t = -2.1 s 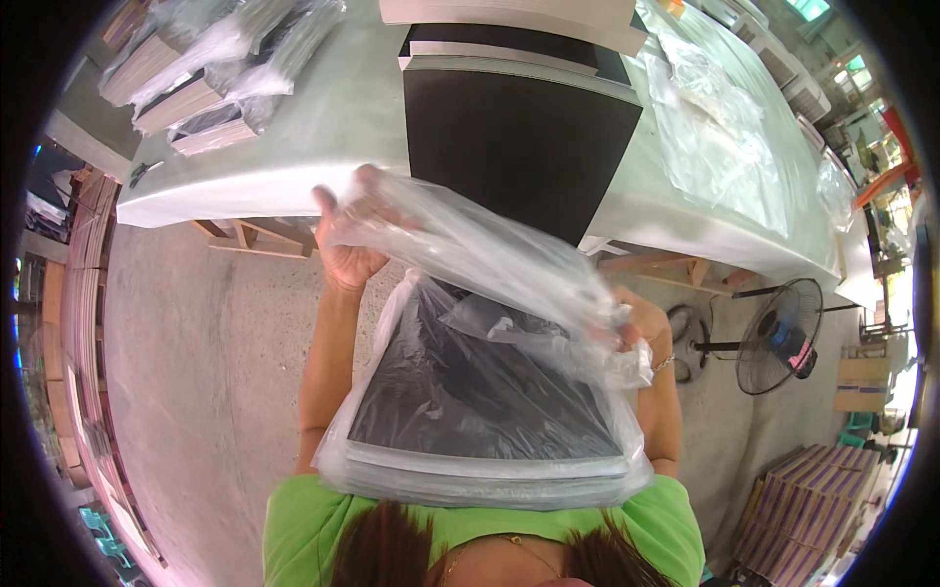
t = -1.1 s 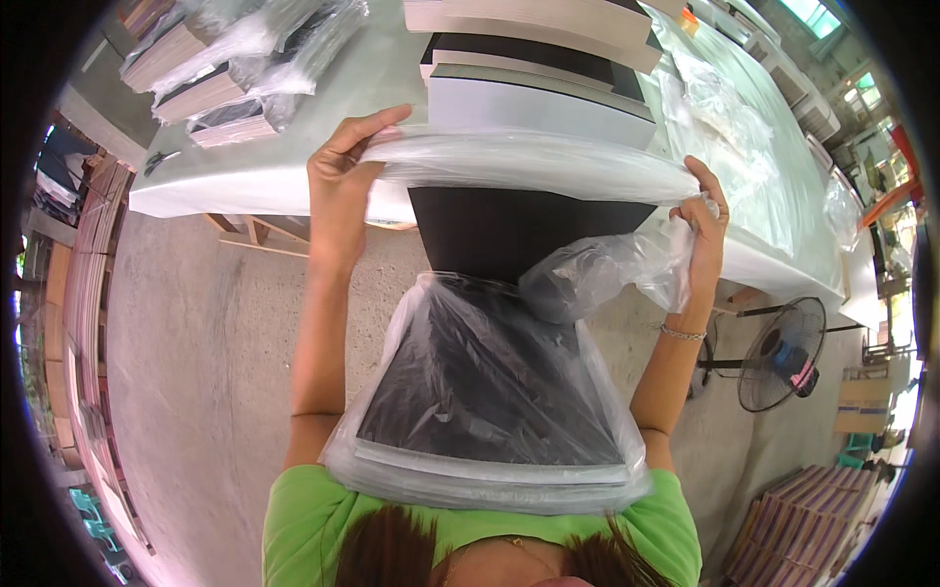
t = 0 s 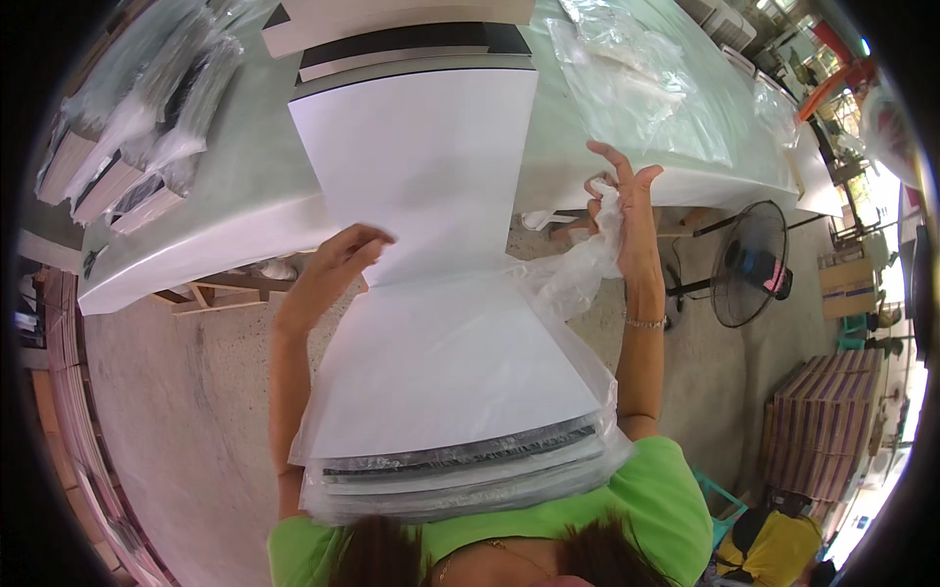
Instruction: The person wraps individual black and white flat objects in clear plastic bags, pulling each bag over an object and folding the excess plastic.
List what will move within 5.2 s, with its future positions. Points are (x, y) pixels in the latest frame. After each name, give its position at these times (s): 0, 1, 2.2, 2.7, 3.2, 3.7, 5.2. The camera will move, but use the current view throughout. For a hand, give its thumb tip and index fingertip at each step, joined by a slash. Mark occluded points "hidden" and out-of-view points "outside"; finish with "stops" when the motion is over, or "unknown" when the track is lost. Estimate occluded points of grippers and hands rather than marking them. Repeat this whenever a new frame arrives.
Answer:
clear plastic bag: (576, 267) (467, 252) (463, 213) (438, 259) (435, 258) (434, 253) (448, 221)
left hand: (381, 243)/(389, 243) (424, 172)/(411, 190) (414, 186)/(406, 185) (437, 216)/(434, 224) (436, 221)/(430, 226) (395, 223)/(400, 235) (325, 204)/(313, 203)
right hand: (664, 167)/(591, 148) (481, 231)/(477, 178) (527, 91)/(519, 112) (457, 226)/(439, 190) (458, 225)/(462, 221) (458, 236)/(460, 205) (565, 137)/(547, 145)

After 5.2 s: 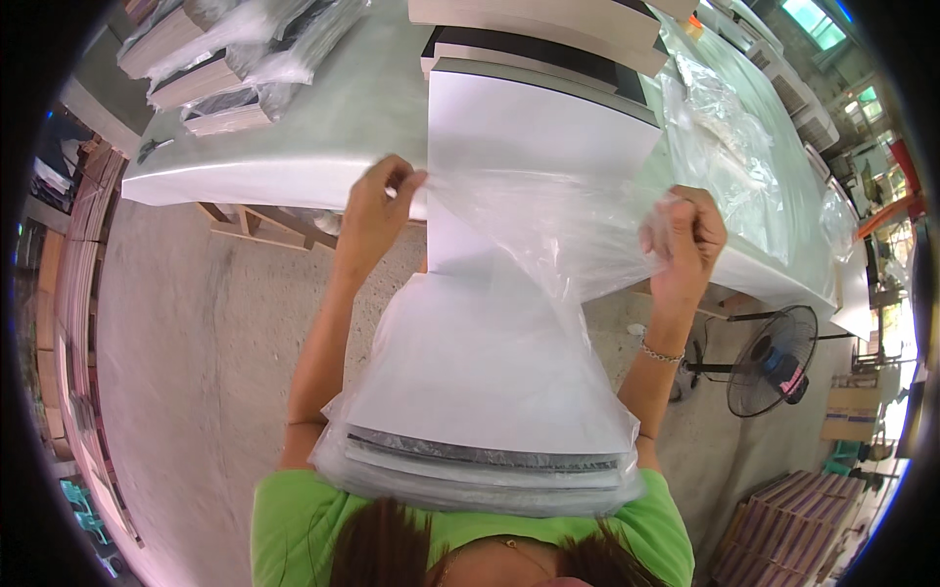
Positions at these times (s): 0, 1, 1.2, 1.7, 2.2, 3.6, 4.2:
black and white sheet bundle: (529, 169) (529, 169) (529, 169) (529, 169) (531, 181) (485, 365) (488, 377)
clear plastic bag: (551, 235) (571, 282) (490, 226) (557, 197) (550, 113) (485, 365) (489, 380)
left hand: (431, 177)/(418, 172) (409, 273)/(461, 265) (354, 126)/(400, 113) (423, 170)/(427, 148) (393, 138)/(424, 79) (425, 260)/(429, 255) (398, 275)/(401, 273)
right hand: (679, 199)/(660, 200) (644, 225)/(619, 192) (607, 264)/(560, 241) (714, 247)/(686, 215) (671, 174)/(676, 136) (577, 286)/(579, 279) (697, 169)/(709, 170)

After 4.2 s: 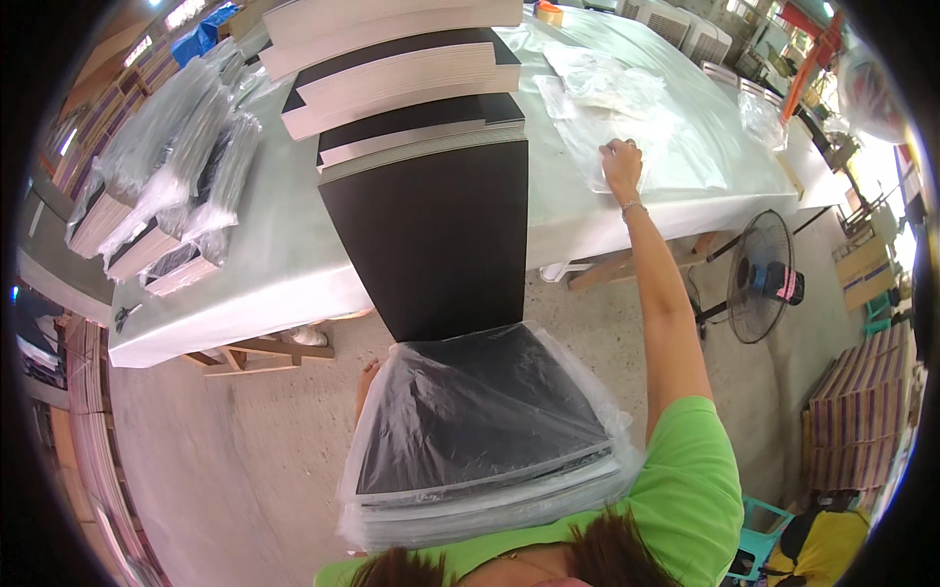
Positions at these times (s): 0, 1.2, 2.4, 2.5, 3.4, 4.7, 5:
clear plastic bag: (624, 147) (465, 262) (440, 253) (439, 255) (422, 282) (419, 324) (414, 327)
clear plastic bag: (624, 147) (495, 270) (457, 270) (456, 271) (668, 292) (505, 351) (504, 348)
left hand: (379, 363)/(382, 360) (405, 299)/(421, 248) (432, 276)/(436, 279) (431, 282)/(433, 282) (362, 291)/(374, 297) (428, 314)/(429, 316) (427, 317)/(442, 307)
right hand: (596, 146)/(608, 141) (484, 206)/(482, 167) (449, 290)/(444, 263) (452, 284)/(450, 265) (731, 285)/(727, 277) (470, 326)/(469, 313) (462, 315)/(448, 315)

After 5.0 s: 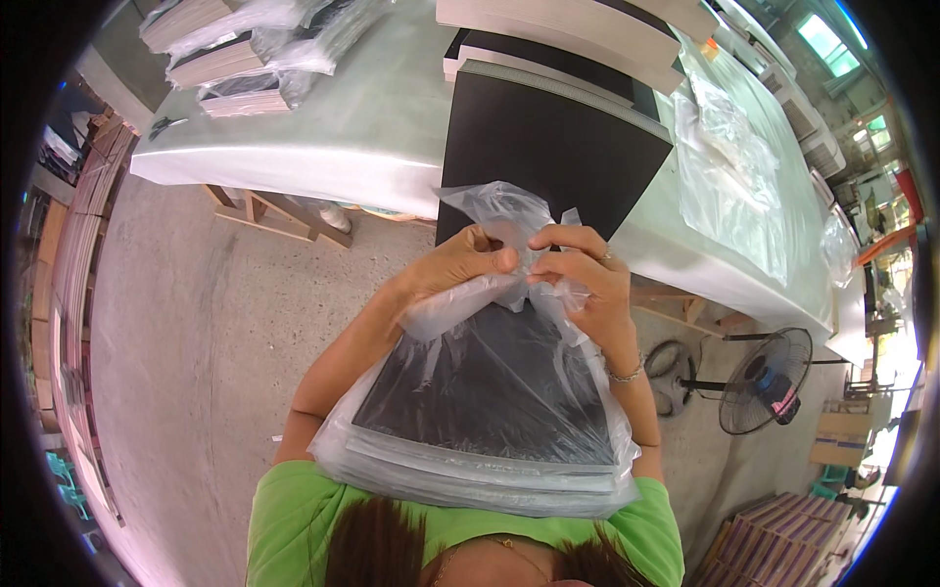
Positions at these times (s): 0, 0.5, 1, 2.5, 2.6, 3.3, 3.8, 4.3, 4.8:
clear plastic bag: (492, 257) (523, 258) (443, 297) (559, 291) (563, 284) (577, 263) (511, 229) (548, 245) (578, 139)
clear plastic bag: (573, 323) (582, 306) (591, 317) (605, 350) (603, 346) (574, 325) (540, 322) (582, 328) (595, 277)
left hand: (514, 254)/(524, 252) (526, 239)/(518, 203) (482, 205)/(489, 203) (499, 205)/(522, 241) (507, 211)/(528, 245) (468, 227)/(495, 241) (384, 146)/(418, 147) (406, 210)/(438, 187) (428, 118)/(468, 70)
right hand: (545, 270)/(539, 263) (595, 234)/(598, 227) (690, 278)/(630, 246) (647, 274)/(608, 265) (660, 267)/(620, 257) (678, 277)/(659, 264) (626, 277)/(592, 283) (692, 276)/(655, 235) (690, 196)/(704, 162)

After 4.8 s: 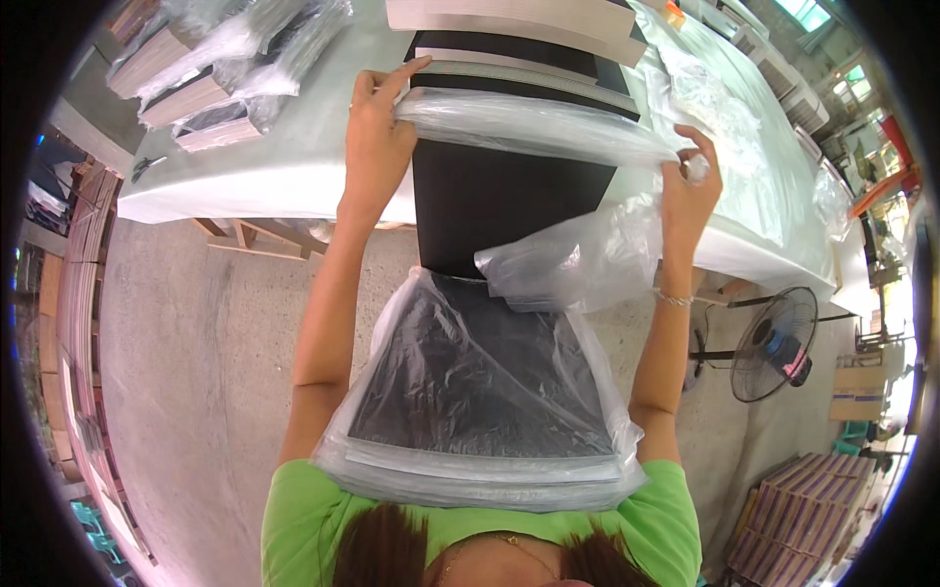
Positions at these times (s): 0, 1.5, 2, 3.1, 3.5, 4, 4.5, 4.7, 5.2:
black and white sheet bundle: (514, 179) (487, 375) stops
clear plastic bag: (532, 125) (487, 380) stops
clear plastic bag: (580, 261) (638, 300) (605, 243) (556, 252) (525, 265) (523, 262) (520, 270) (522, 270) (547, 255)
left hand: (391, 126)/(423, 73) (410, 262)/(414, 261) (611, 266)/(608, 245) (555, 216)/(548, 218) (556, 210)/(554, 226) (556, 215)/(551, 231) (559, 227)/(547, 235) (551, 225)/(542, 232) (513, 197)/(515, 215)
right hand: (667, 167)/(677, 130) (716, 249)/(700, 246) (740, 243)/(646, 126) (652, 221)/(593, 149) (590, 219)/(587, 162) (573, 228)/(571, 192) (565, 235)/(566, 217) (563, 231)/(567, 219) (612, 228)/(615, 217)

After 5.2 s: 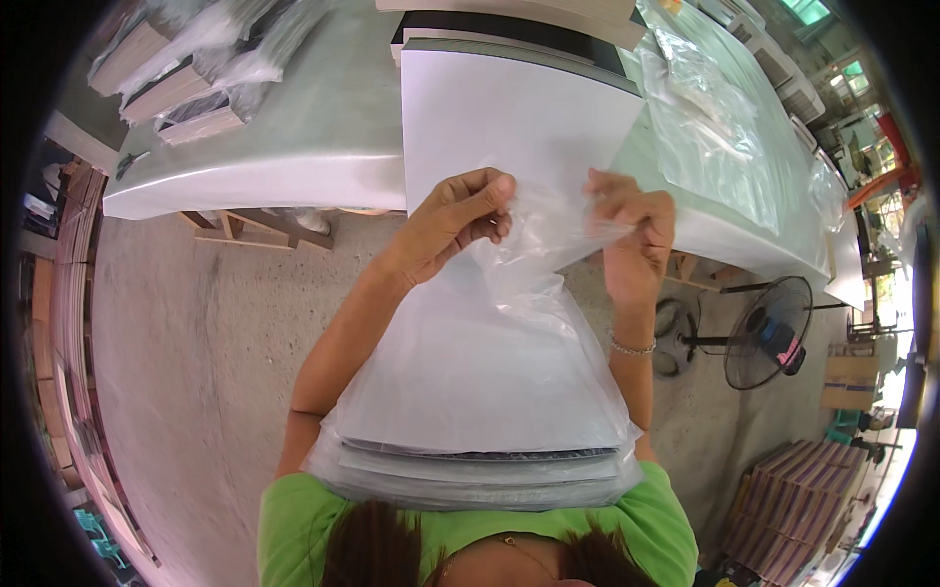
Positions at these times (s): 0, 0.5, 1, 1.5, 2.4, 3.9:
black and white sheet bundle: (514, 144) (514, 144) (514, 144) (514, 144) (505, 181) (481, 370)
clear plastic bag: (540, 242) (540, 249) (533, 255) (536, 198) (513, 111) (483, 375)
left hand: (504, 182)/(506, 201) (528, 231)/(533, 199) (387, 201)/(434, 184) (388, 193)/(394, 143) (356, 121)/(380, 84) (361, 254)/(360, 250)
right hand: (611, 215)/(614, 204) (564, 187)/(569, 200) (643, 210)/(621, 182) (713, 241)/(672, 190) (680, 170)/(665, 132) (680, 141)/(687, 145)

